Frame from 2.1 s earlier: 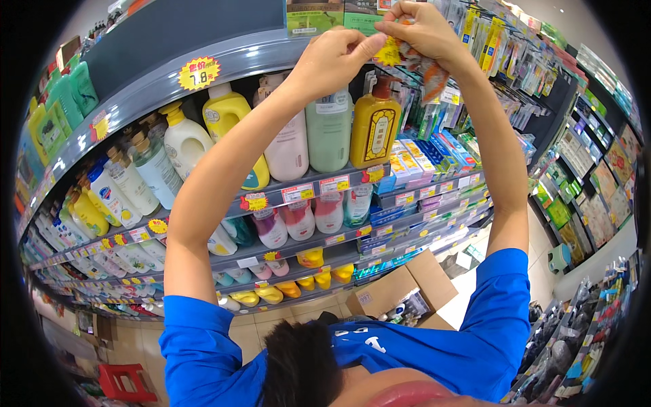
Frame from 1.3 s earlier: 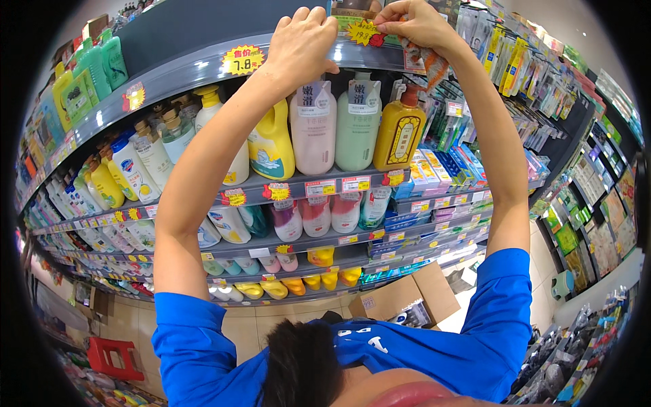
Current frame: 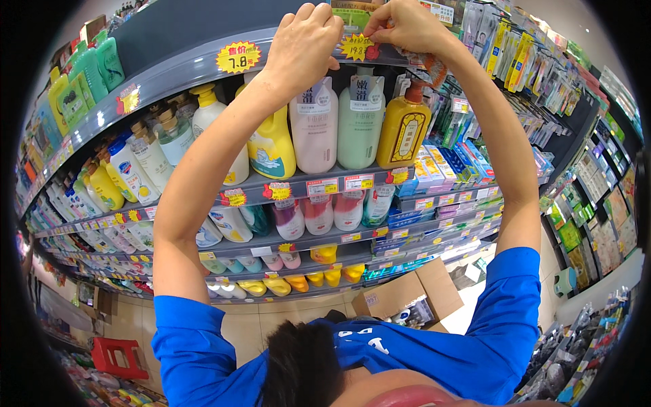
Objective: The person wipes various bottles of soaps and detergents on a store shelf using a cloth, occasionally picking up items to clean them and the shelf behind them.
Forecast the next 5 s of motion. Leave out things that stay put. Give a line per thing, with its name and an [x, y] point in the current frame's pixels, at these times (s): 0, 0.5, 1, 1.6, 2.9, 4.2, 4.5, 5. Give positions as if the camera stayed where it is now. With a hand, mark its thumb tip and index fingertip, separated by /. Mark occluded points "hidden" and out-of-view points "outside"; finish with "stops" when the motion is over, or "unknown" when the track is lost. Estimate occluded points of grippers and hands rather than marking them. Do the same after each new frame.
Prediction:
orange and grey striped cloth: [431, 67] [420, 41] [300, 272] [192, 292] [257, 261] [215, 255] [267, 204] [273, 230]
blue and brown hair dye box: hidden hidden hidden [44, 133] [238, 259] [240, 212] [266, 247] [205, 71]
left hand: [333, 59]/[337, 34] [335, 57]/[332, 33] [190, 154]/[174, 143] [58, 129]/[40, 143] [219, 272]/[224, 238] [216, 244]/[232, 219] [260, 273]/[244, 229] [160, 111]/[170, 81]
right hand: [379, 35]/[373, 30] [388, 27]/[388, 15] [281, 232]/[280, 254] [190, 279]/[186, 279] [233, 228]/[240, 230] [227, 263]/[214, 233] [278, 184]/[270, 181] [279, 235]/[283, 216]

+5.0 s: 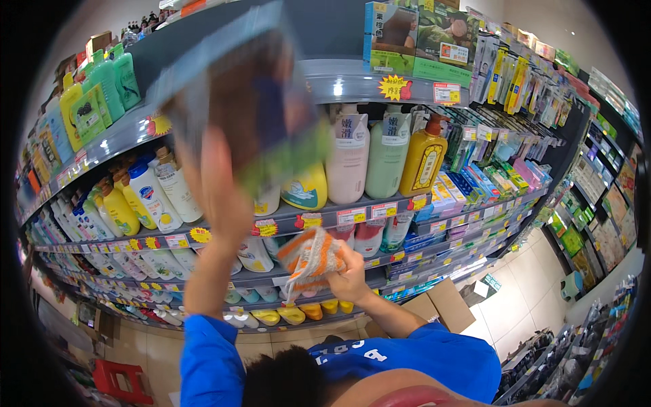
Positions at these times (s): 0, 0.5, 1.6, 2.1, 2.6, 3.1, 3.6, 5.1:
orange and grey striped cloth: [310, 259] [360, 258] [359, 265] [357, 270] [347, 277] [283, 256] [240, 293] [181, 324]
blue and brown hair dye box: [244, 102] [338, 29] hidden hidden [354, 29] stops
dark green hair dye box with a woman's face: hidden hidden hidden hidden hidden hidden [46, 153] [171, 291]
left hand: [203, 139]/[207, 108] [334, 16]/[333, 20] [389, 8]/outside [383, 16]/outside outside [50, 139]/[36, 151] [51, 154]/[38, 163] [158, 301]/[170, 282]
right hand: [317, 264]/[318, 246] [367, 258]/[367, 246] [367, 265]/[367, 254] [365, 270]/[365, 258] [357, 273]/[356, 257] [310, 246]/[286, 242] [265, 283]/[242, 275] [179, 328]/[165, 305]

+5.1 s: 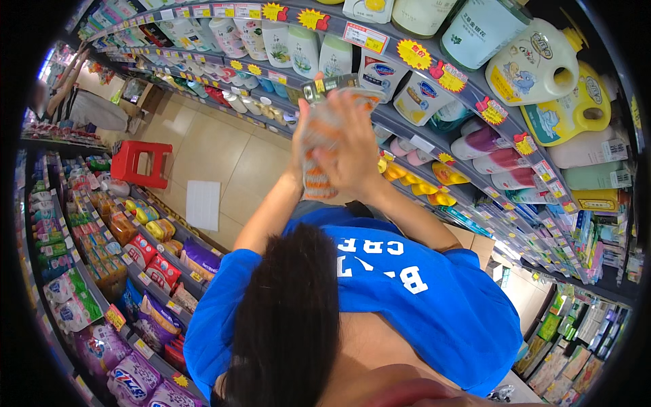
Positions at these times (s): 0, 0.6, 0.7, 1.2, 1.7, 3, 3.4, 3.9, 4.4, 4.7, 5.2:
orange and grey striped cloth: [323, 148] [362, 92] [317, 114] [363, 90] [349, 114] [406, 166] [473, 197] [509, 220] [515, 221] [513, 213] [512, 202]
dark green hair dye box with a woman's face: [328, 94] [335, 145] [332, 143] [325, 136] [304, 108] [537, 65] hidden hidden hidden hidden hidden
left hand: [299, 99]/[330, 80] [349, 158]/[341, 112] [346, 158]/[337, 111] [299, 131]/[330, 115] [250, 97]/[307, 86] [489, 43]/outside unknown
right hand: [314, 150]/[313, 111] [358, 82]/[351, 70] [333, 111]/[332, 89] [370, 76]/[349, 64] [350, 121]/[354, 90] [457, 132]/[396, 101] [508, 186]/[474, 160] [534, 206]/[509, 189] [536, 207]/[514, 193] [534, 199]/[510, 188] [540, 189]/[514, 172]

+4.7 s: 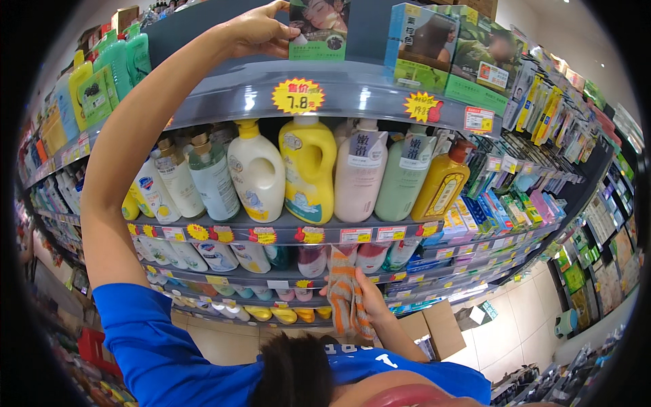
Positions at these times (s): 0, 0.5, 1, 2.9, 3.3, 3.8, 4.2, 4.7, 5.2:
orange and grey striped cloth: [347, 293] [327, 288] [311, 282] [356, 259] [349, 269] [337, 285] [282, 299] [250, 316] [271, 307]
dark green hair dye box with a woman's face: [318, 26] [264, 26] [302, 225] [408, 231] [412, 226] [367, 228] [290, 228] [249, 253] [251, 250]
left hand: [297, 32]/[294, 12] [231, 1]/outside [280, 252]/[277, 211] [337, 368]/[391, 343] [343, 352]/[370, 343] [250, 281]/[251, 275] [255, 300]/[261, 294] [227, 328]/[232, 323] [231, 324]/[231, 315]
right hand: [359, 266]/[329, 276] [347, 257]/[314, 264] [322, 252]/[326, 229] [397, 244]/[371, 226] [401, 241]/[373, 228] [344, 228]/[314, 216] [297, 229]/[254, 228] [249, 255]/[219, 258] [253, 255]/[225, 256]

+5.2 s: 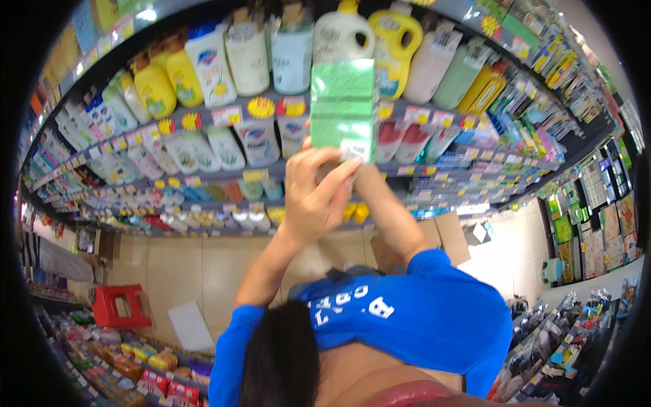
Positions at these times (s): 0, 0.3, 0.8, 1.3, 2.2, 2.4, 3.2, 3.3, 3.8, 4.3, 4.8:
orange and grey striped cloth: [363, 166] [374, 160] [416, 133] [431, 146] [435, 151] [436, 153] [444, 155] stops
dark green hair dye box with a woman's face: [343, 110] [339, 96] outside outside outside outside outside outside outside stops
left hand: [339, 179]/[353, 160] [354, 139]/[318, 105] outside outside outside outside outside outside outside outside outside
right hand: [344, 115]/[311, 118] [354, 103]/[343, 101] [417, 112]/[417, 91] [433, 125]/[433, 109] [435, 129]/[432, 116] [437, 131]/[434, 118] [447, 134]/[447, 121] stops

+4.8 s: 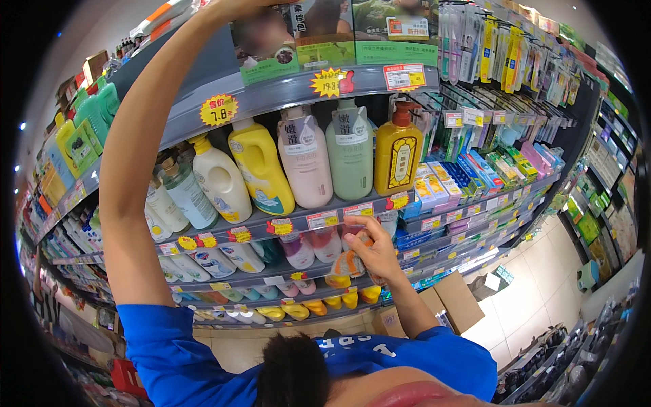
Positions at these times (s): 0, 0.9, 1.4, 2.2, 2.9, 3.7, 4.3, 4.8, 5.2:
orange and grey striped cloth: [349, 263] [346, 263] [341, 269] [310, 283] [251, 311] [245, 328] [220, 287] [203, 295] [181, 306]
light green hair dye packs: [82, 147] [82, 147] [82, 147] [82, 147] [87, 141] [62, 136] [164, 281] [172, 289] [204, 291]
left hand: outside outside [296, 0]/outside [294, 125]/[280, 78] [85, 128]/[68, 118] [68, 133]/[44, 137] [139, 280]/[150, 260] [153, 294]/[164, 275] [173, 291]/[190, 274]
right hand: [347, 238]/[348, 222] [342, 240]/[344, 223] [341, 241]/[339, 224] [300, 249]/[296, 243] [267, 284]/[246, 287] [254, 306]/[233, 309] [216, 286]/[219, 263] [204, 291]/[202, 264] [187, 318]/[173, 294]

